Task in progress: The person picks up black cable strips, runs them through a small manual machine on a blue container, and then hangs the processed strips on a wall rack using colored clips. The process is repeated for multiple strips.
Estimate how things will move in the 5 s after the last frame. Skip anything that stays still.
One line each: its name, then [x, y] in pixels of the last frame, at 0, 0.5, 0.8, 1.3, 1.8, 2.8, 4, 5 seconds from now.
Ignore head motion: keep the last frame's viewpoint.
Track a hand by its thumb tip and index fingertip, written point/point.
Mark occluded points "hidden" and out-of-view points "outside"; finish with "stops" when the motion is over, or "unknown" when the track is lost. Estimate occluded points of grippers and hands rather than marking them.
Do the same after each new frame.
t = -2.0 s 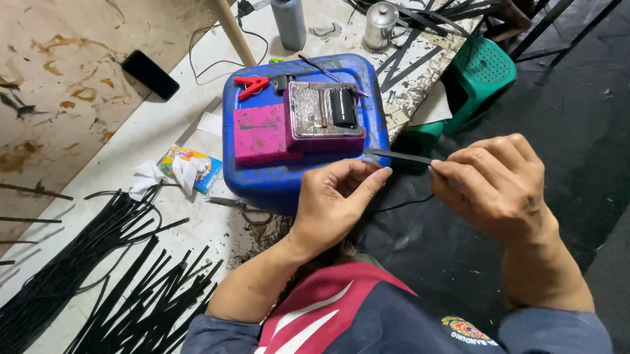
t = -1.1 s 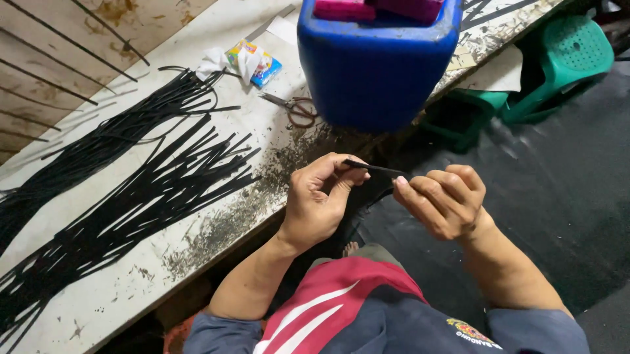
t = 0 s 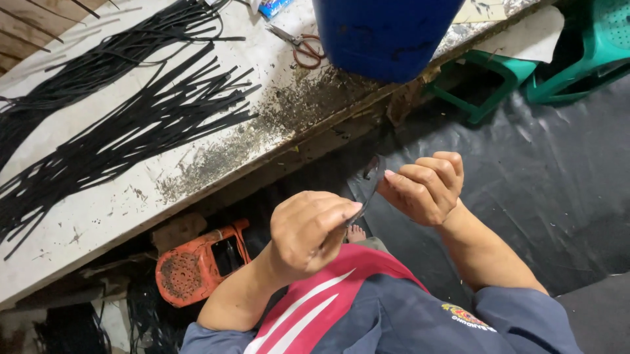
long flat black strip: [375, 177] [362, 177] [344, 174] [300, 180] [235, 184] outside outside hidden
left hand: [350, 214]/[359, 209] [345, 193]/[333, 209] [320, 199]/[305, 219] [243, 241]/[228, 271] [45, 323]/[67, 345] outside outside unknown
right hand: [383, 172]/[389, 173] [374, 172]/[377, 168] [356, 176]/[361, 175] [330, 183]/[335, 185] [295, 185]/[301, 189] [57, 250]/[72, 259] outside outside

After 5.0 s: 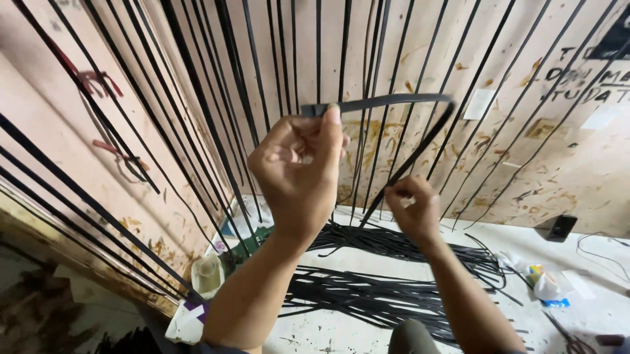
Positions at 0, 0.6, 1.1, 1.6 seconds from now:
long flat black strip: [448, 103] [367, 112] [345, 107] [360, 131]
left hand: [336, 122]/[340, 136] [352, 13]/[347, 37] [339, 12]/[332, 28] [366, 25]/[362, 31]
right hand: [392, 191]/[390, 195] [348, 208]/[354, 212] [377, 182]/[385, 191] outside

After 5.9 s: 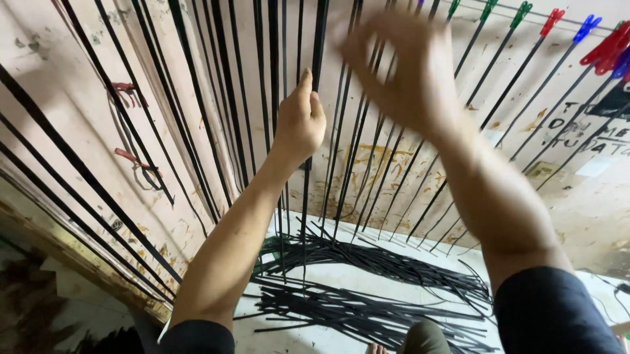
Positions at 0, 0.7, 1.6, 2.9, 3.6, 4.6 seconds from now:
left hand: [314, 94]/[305, 69] [430, 216]/[428, 186] [443, 339]/[444, 323] outside outside [489, 340]/[489, 331]
right hand: [347, 80]/[346, 97] outside outside outside [442, 344]/[441, 338] [485, 339]/[484, 336]

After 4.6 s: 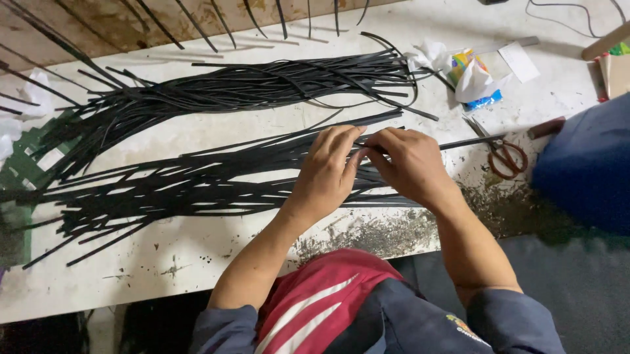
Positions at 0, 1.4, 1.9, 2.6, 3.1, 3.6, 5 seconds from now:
long flat black strip: [360, 146] [546, 170] outside outside outside outside outside
left hand: [367, 154]/[367, 135] [515, 170]/[525, 161] outside outside outside outside outside
right hand: [370, 151]/[368, 146] [600, 188]/[599, 186] outside outside outside outside outside

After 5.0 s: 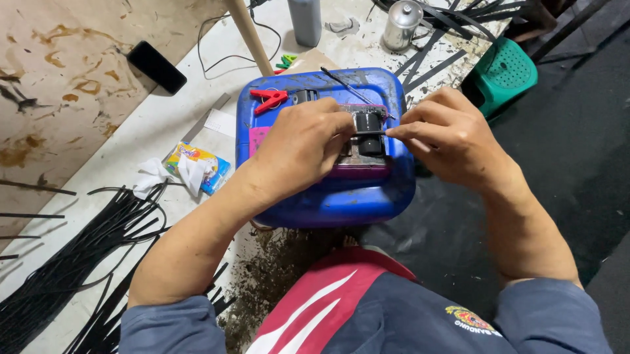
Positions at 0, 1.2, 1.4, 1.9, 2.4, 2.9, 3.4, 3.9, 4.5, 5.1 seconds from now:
long flat black strip: [367, 134] [375, 133] [374, 133] [378, 133] [374, 132] [366, 132] [359, 131] [363, 132] [368, 132] [380, 134]
left hand: [343, 135]/[346, 140] [350, 135]/[350, 137] [346, 135]/[350, 135] stops
right hand: [396, 129]/[394, 136] [405, 133]/[402, 135] [399, 135]/[391, 131] [410, 131]/[405, 130] [397, 133]/[395, 131] [386, 131]/[384, 130] [376, 131]/[370, 129] [376, 132]/[376, 126] [378, 135]/[381, 128] [378, 136]/[382, 128]

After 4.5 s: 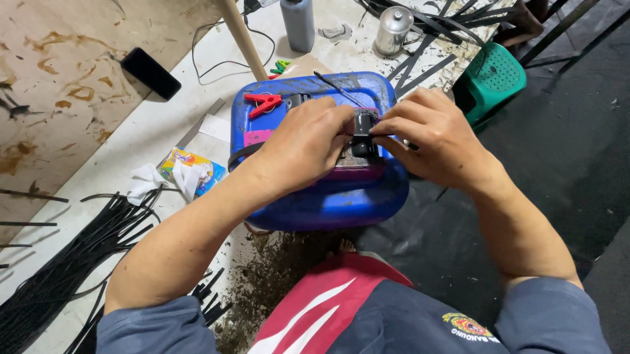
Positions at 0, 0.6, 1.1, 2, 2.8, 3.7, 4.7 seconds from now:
long flat black strip: [362, 136] [374, 137] [384, 136] [383, 136] [395, 135] [383, 136] [382, 134]
right hand: [372, 138]/[375, 132] [372, 139]/[376, 132] [380, 141]/[385, 133] [387, 139]/[398, 134] [385, 140]/[393, 132] [378, 138]/[389, 132] [370, 137]/[379, 131]

